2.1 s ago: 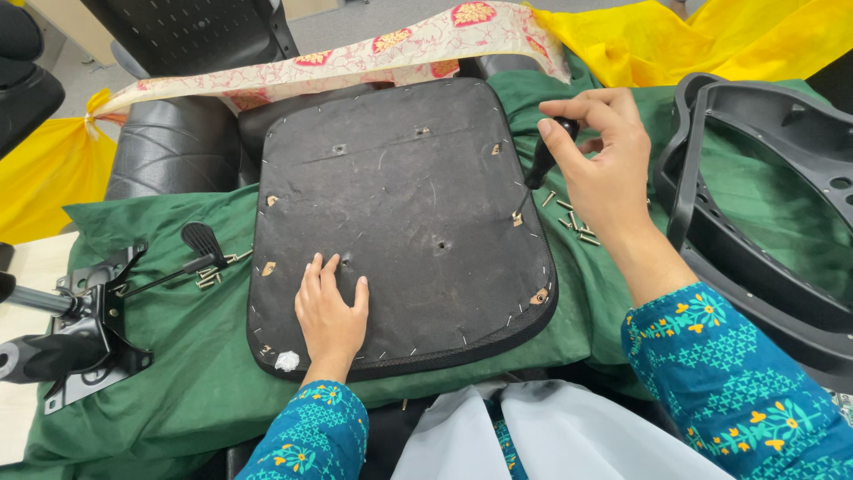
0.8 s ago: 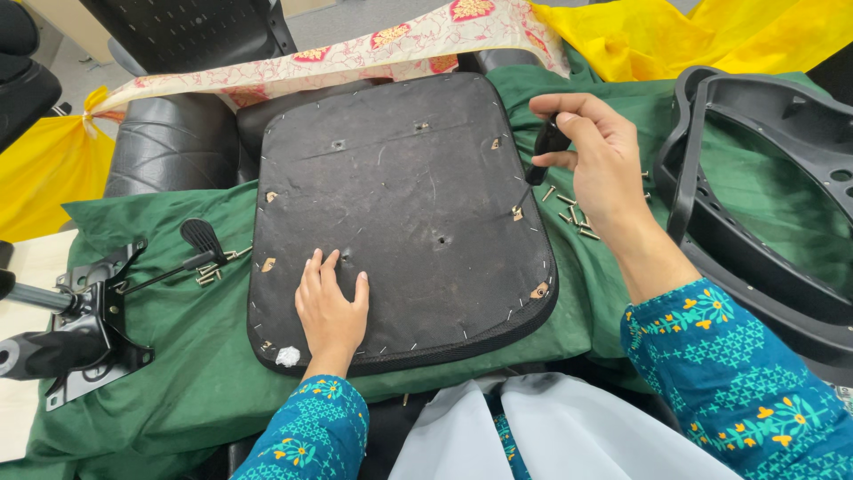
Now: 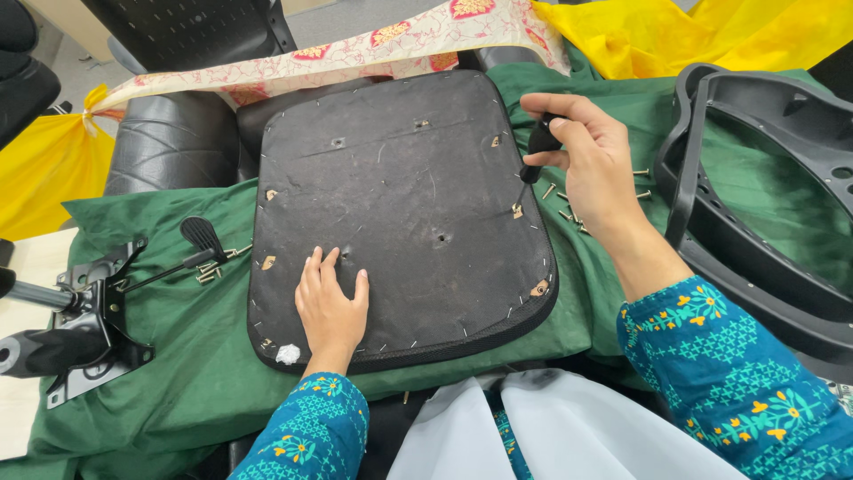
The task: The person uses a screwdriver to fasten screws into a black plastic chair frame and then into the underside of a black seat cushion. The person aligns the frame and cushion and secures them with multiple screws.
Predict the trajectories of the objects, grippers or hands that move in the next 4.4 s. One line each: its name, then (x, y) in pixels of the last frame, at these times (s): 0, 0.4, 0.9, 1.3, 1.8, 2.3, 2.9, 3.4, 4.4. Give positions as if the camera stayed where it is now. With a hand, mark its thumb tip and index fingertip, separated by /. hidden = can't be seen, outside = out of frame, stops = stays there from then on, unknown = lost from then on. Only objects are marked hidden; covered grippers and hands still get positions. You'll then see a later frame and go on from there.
right hand: (553, 116)/(528, 97) (524, 135)/(532, 128) (529, 128)/(521, 107) (519, 134)/(529, 128) (525, 137)/(538, 123) (524, 137)/(524, 114) (552, 128)/(534, 107) (535, 125)/(549, 118) (548, 110)/(528, 96)

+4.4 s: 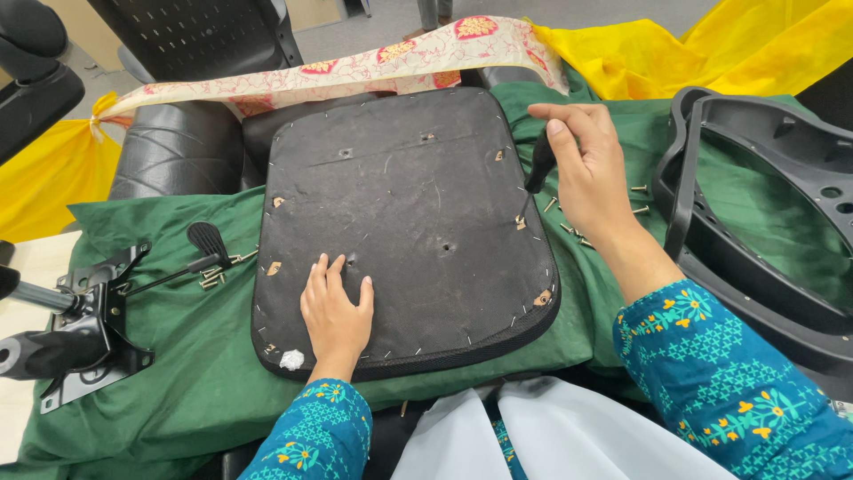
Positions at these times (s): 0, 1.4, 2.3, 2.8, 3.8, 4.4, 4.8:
right hand: (553, 125)/(534, 111) (538, 139)/(532, 120) (547, 134)/(531, 113) (535, 137)/(525, 117) (546, 137)/(530, 111) (545, 139)/(529, 112) (534, 142)/(527, 124)

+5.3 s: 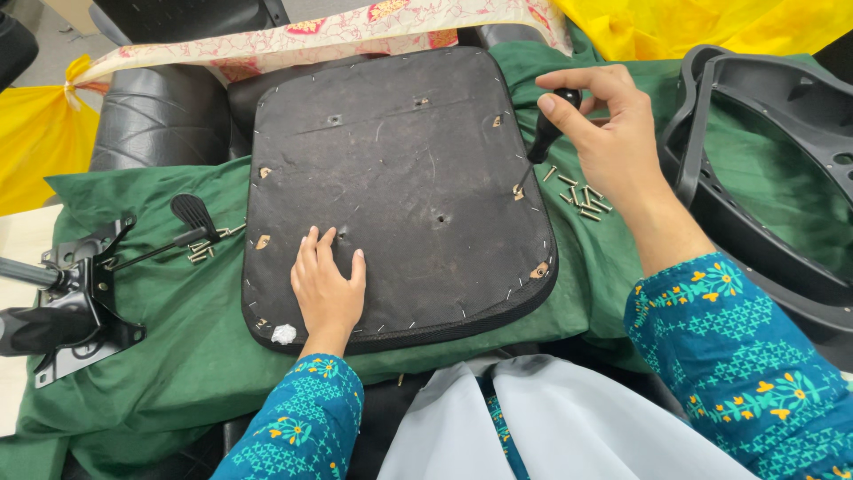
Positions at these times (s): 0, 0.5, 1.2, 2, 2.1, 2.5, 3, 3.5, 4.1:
black-handled screwdriver: (545, 136) (541, 135) (543, 134) (550, 141) (554, 143) (594, 153) (651, 200) (632, 220) (617, 226)
silver screw: hidden hidden hidden hidden hidden hidden hidden (602, 234) (585, 231)
left hand: (358, 255)/(329, 231) (359, 254)/(330, 230) (359, 255)/(330, 231) (358, 253)/(329, 229) (360, 251)/(333, 223) (500, 246)/(485, 206) (544, 203)/(524, 185) (528, 210)/(523, 198) (545, 264)/(529, 229)
right hand: (544, 105)/(544, 84) (558, 99)/(539, 79) (565, 100)/(546, 69) (541, 109)/(561, 100) (545, 109)/(570, 101) (613, 114)/(629, 123) (641, 224)/(652, 203) (606, 236)/(617, 233) (591, 242)/(591, 244)

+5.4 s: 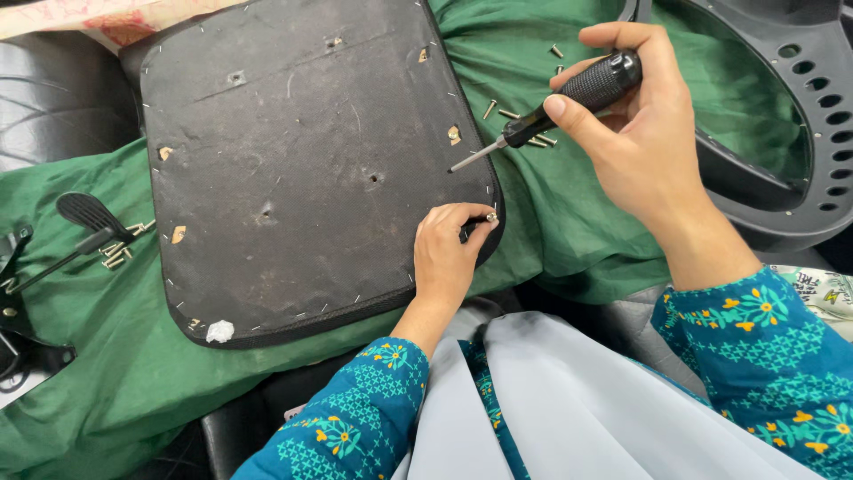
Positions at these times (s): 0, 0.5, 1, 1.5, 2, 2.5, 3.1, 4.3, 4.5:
black-handled screwdriver: (544, 117) (558, 140) (544, 139) (501, 124) (484, 135) (512, 158) (517, 159) (538, 141) (543, 142)
silver screw: (492, 219) (490, 213) (491, 213) (487, 205) (483, 198) (489, 206) (472, 202) (482, 211) (480, 210)
left hand: (494, 221)/(488, 214) (493, 221)/(485, 212) (494, 221)/(486, 210) (488, 216)/(483, 204) (487, 207)/(476, 204) (491, 215)/(482, 202) (480, 208)/(474, 198) (484, 213)/(479, 204) (482, 217)/(477, 202)
right hand: (549, 103)/(587, 43) (541, 134)/(566, 73) (560, 102)/(538, 43) (513, 99)/(484, 69) (494, 130)/(480, 110) (487, 166)/(495, 122) (515, 146)/(523, 96) (547, 119)/(555, 77) (554, 124)/(561, 82)

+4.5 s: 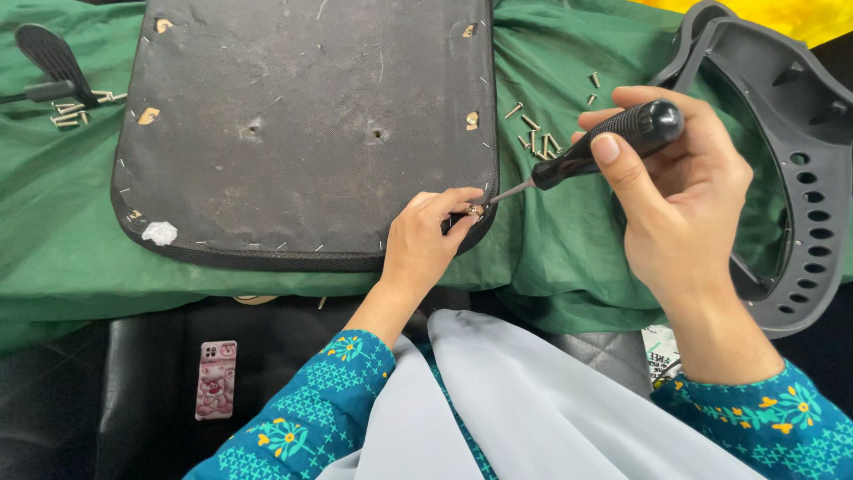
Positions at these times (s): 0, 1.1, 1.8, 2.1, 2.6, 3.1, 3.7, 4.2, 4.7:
black-handled screwdriver: (581, 157) (580, 173) (572, 172) (575, 171) (548, 150) (544, 161) (539, 163) (539, 159) (536, 168)
right hand: (602, 141)/(621, 102) (597, 161)/(619, 110) (584, 162)/(609, 111) (593, 154)/(650, 69) (569, 122)/(560, 56) (565, 129)/(560, 70) (561, 127)/(546, 59) (560, 125)/(547, 54) (543, 140)/(544, 91)

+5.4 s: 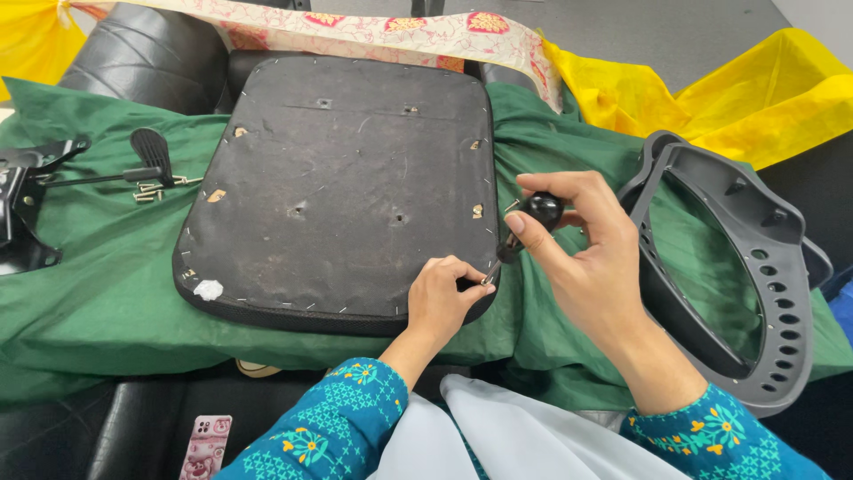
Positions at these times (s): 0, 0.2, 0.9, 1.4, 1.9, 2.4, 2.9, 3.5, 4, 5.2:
right hand: (514, 217)/(524, 183) (530, 201)/(527, 178) (550, 204)/(531, 160) (549, 204)/(530, 167) (557, 204)/(532, 170) (548, 209)/(532, 168) (551, 205)/(534, 172) (529, 207)/(528, 174) (527, 211)/(519, 185) (527, 211)/(514, 185)

